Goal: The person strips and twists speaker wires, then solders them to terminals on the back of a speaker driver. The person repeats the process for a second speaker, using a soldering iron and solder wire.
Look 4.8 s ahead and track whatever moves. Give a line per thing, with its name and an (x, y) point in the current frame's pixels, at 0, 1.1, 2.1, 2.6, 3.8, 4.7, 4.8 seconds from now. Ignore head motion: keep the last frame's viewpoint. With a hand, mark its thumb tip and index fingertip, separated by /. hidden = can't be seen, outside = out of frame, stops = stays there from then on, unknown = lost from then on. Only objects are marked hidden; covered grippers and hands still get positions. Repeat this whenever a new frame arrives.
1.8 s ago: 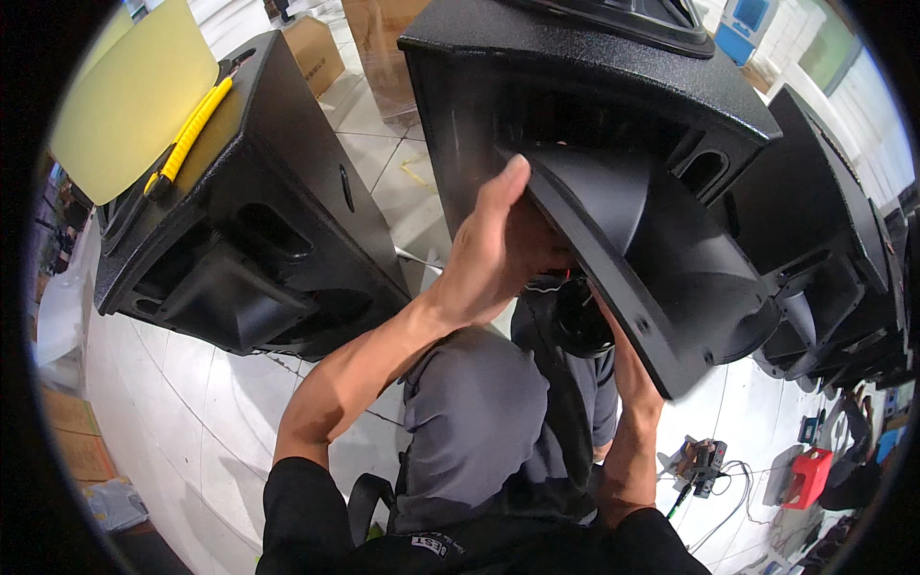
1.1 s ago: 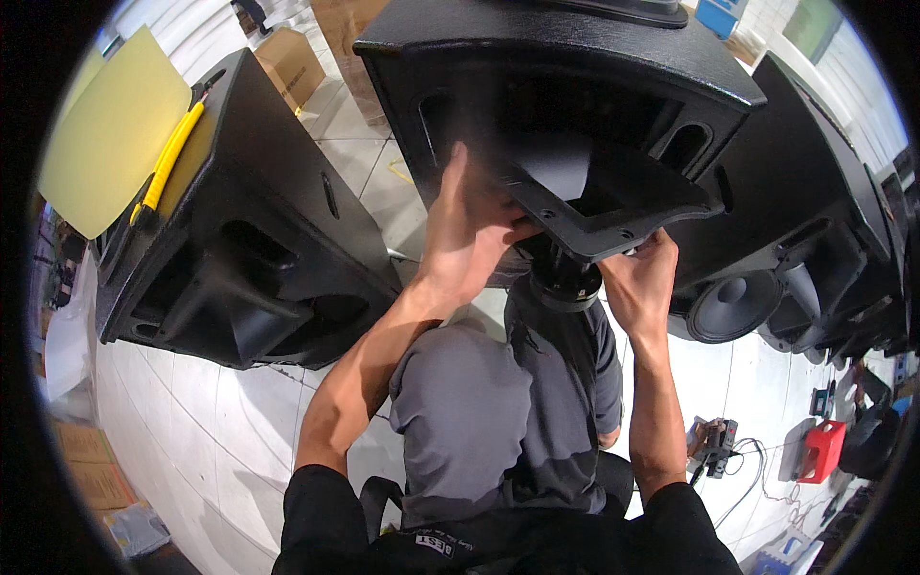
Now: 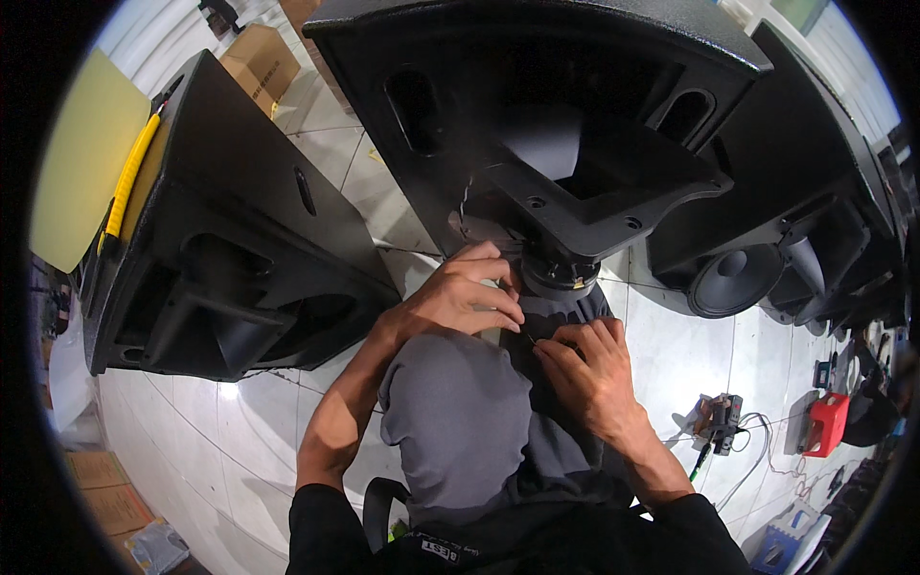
black and white twisted wire: (466, 208) (459, 202) (455, 211) (453, 225) (463, 218) hidden hidden
left hand: (508, 331)/(519, 319) (544, 283)/(548, 265) (549, 268)/(543, 260) (549, 262)/(544, 260) (549, 251)/(539, 248) (558, 255)/(542, 251) (557, 255)/(540, 253)
right hand: (547, 358)/(549, 346) (589, 293)/(590, 283) (599, 261)/(589, 245) (597, 256)/(594, 253) (612, 273)/(599, 265) (593, 273)/(599, 270) (595, 273)/(597, 270)

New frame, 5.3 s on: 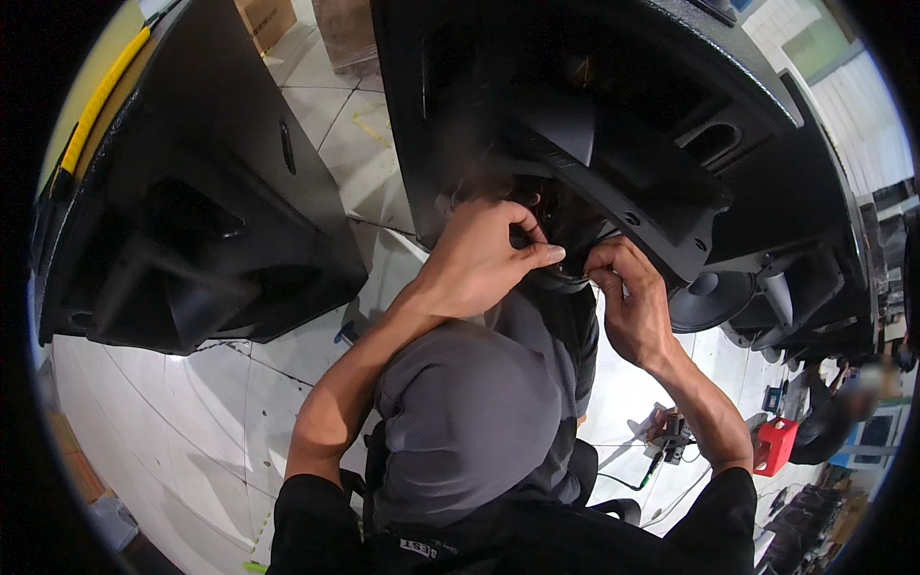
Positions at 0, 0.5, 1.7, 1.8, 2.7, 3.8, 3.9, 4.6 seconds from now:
black horn tweeter with driver: (611, 190) (616, 191) (614, 196) (613, 195) (578, 168) stops
blue solder wire spool: (348, 332) (348, 332) (348, 332) (348, 332) (348, 332) (264, 269) (262, 269) (493, 253)
green-handled soldering iron: (655, 461) (655, 461) (655, 461) (655, 461) (655, 461) (656, 486) (649, 478) (674, 483)
black and white twisted wire: hidden (464, 183) (462, 210) (462, 210) (462, 210) hidden hidden hidden
left hand: (554, 258)/(530, 250) (555, 256)/(526, 238) (430, 276)/(432, 271) (431, 276)/(434, 269) (346, 344)/(350, 352) (244, 280)/(233, 267) (249, 270)/(237, 254) (488, 299)/(465, 220)
right hand: (599, 273)/(597, 270) (591, 274)/(583, 261) (580, 279)/(581, 269) (578, 277)/(578, 268) (659, 317)/(651, 313) (656, 487)/(661, 470) (648, 494)/(654, 471) (668, 495)/(675, 483)

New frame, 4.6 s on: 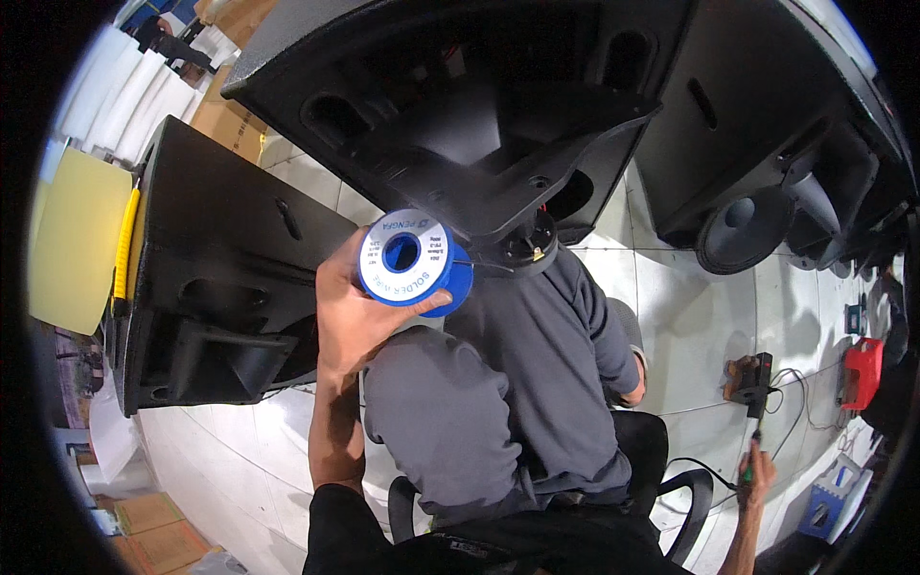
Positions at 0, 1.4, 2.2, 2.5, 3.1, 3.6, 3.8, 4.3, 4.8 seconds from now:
blue solder wire spool: (413, 262) (468, 249) (469, 251) (472, 252) (483, 251) (489, 254) (492, 256) (487, 261) (479, 258)
green-handled soldering iron: (755, 443) (648, 250) (642, 235) stops
left hand: (451, 298)/(414, 237) (476, 282)/(453, 223) (479, 289)/(449, 223) (472, 287)/(452, 224) (468, 292)/(447, 225) (464, 292)/(444, 221) (469, 289)/(455, 225) (468, 296)/(445, 226) (465, 296)/(441, 224)
right hand: (749, 458)/(754, 443) (688, 231)/(661, 234) (682, 211)/(653, 219) (678, 206)/(651, 215) stops

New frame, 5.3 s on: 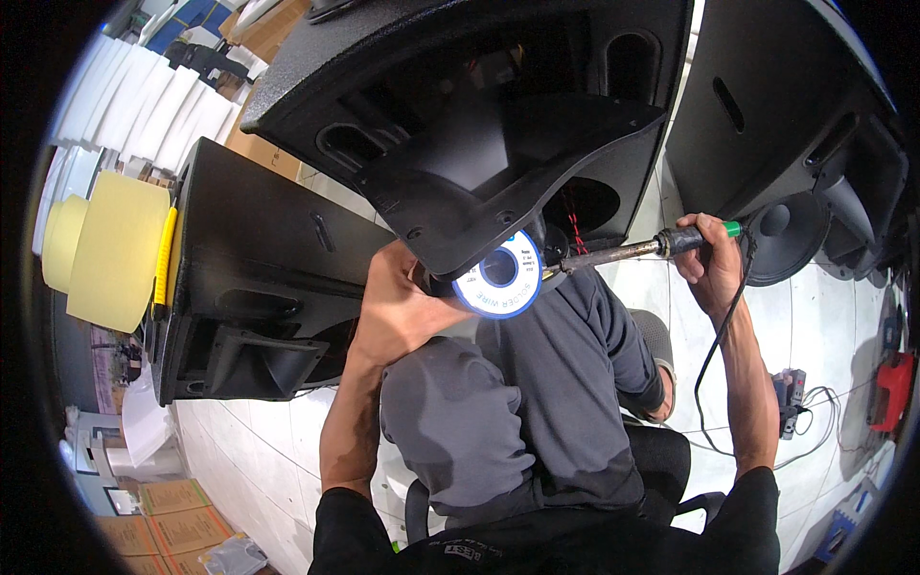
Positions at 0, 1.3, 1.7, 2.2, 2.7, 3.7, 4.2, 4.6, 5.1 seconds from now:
black horn tweeter with driver: (496, 170) (496, 170) (496, 170) (496, 170) (496, 170) (496, 170) (496, 170) (496, 170) (512, 182)
blue solder wire spool: (496, 273) (470, 274) (461, 274) (381, 265) (449, 319) hidden hidden hidden hidden
green-handled soldering iron: (657, 244) (657, 245) (691, 247) (826, 374) (779, 457) (765, 444) (749, 451) stops
left hand: (473, 314)/(450, 242) (473, 306)/(450, 242) (474, 303)/(445, 239) (402, 281)/(379, 254) (477, 312)/(465, 287) (431, 378)/(425, 374) (442, 372)/(439, 372) (426, 357)/(429, 353) (413, 165)/(446, 203)
right hand: (703, 213)/(675, 223) (702, 212)/(676, 223) (731, 223)/(704, 227) (846, 391)/(837, 379) (781, 452)/(785, 450) (767, 456)/(766, 432) (775, 345)/(781, 324) (685, 134)/(661, 149) (693, 148)/(693, 149)

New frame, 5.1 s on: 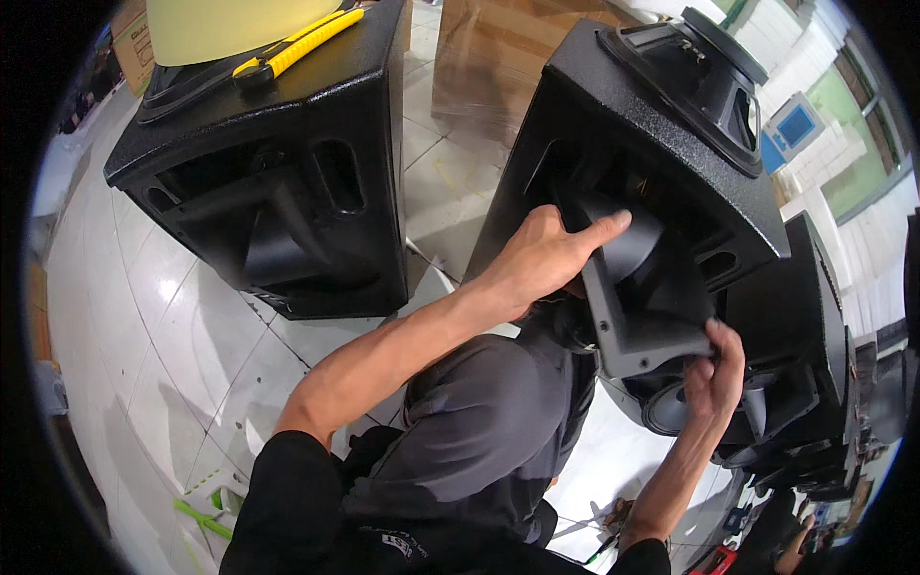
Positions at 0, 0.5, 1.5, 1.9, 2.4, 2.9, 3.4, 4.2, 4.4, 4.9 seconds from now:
black horn tweeter with driver: (632, 280) (670, 342) (610, 254) stops
woofer with silver magnet: (690, 83) (690, 83) (690, 83) (690, 83) (690, 83) (687, 89) (687, 97) (526, 447) (492, 433) (492, 395)
left hand: (621, 232)/(588, 259) (673, 402)/(698, 363) (586, 232)/(549, 221) (488, 299)/(465, 299) (508, 268)/(512, 272) (651, 20)/(624, 35) (656, 33)/(638, 47) (454, 450)/(421, 482) (428, 431)/(408, 458) (437, 391)/(422, 414)
right hand: (713, 327)/(710, 328) (635, 414)/(647, 402) (629, 300)/(634, 312) (582, 362)/(581, 368) (690, 354)/(671, 365) (761, 107)/(750, 132) (753, 98)/(739, 127) (601, 482)/(593, 497) (556, 451)/(553, 474) (551, 401)/(549, 426)

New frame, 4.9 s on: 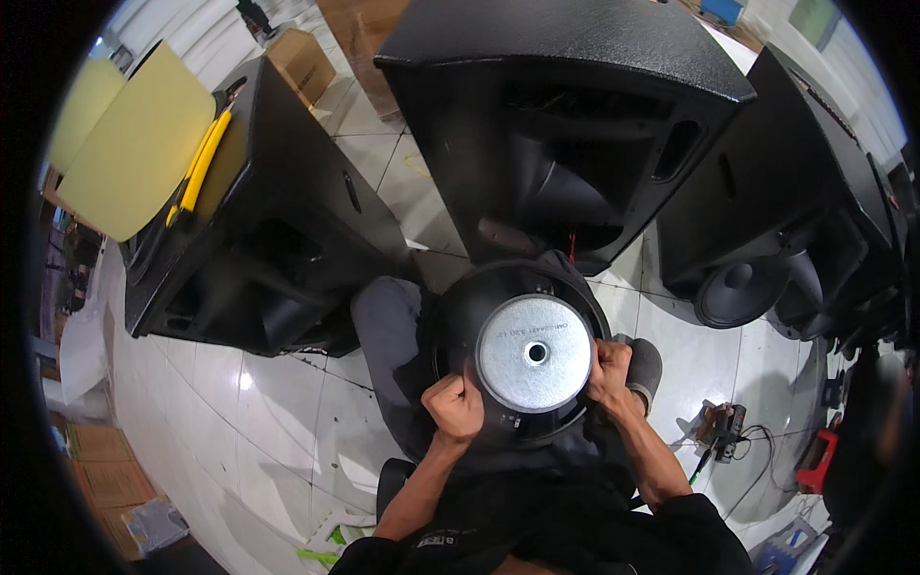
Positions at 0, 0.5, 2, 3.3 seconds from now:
woofer with silver magnet: (526, 352) (529, 344) (506, 343) (545, 352)
red and black twisted wire: (572, 246) (572, 246) (572, 246) (549, 315)
left hand: (466, 370)/(460, 395) (470, 359)/(467, 384) (430, 362)/(428, 358) (575, 329)/(579, 314)
right hand: (583, 337)/(593, 362) (587, 339)/(595, 352) (628, 322)/(629, 316) (615, 328)/(607, 345)

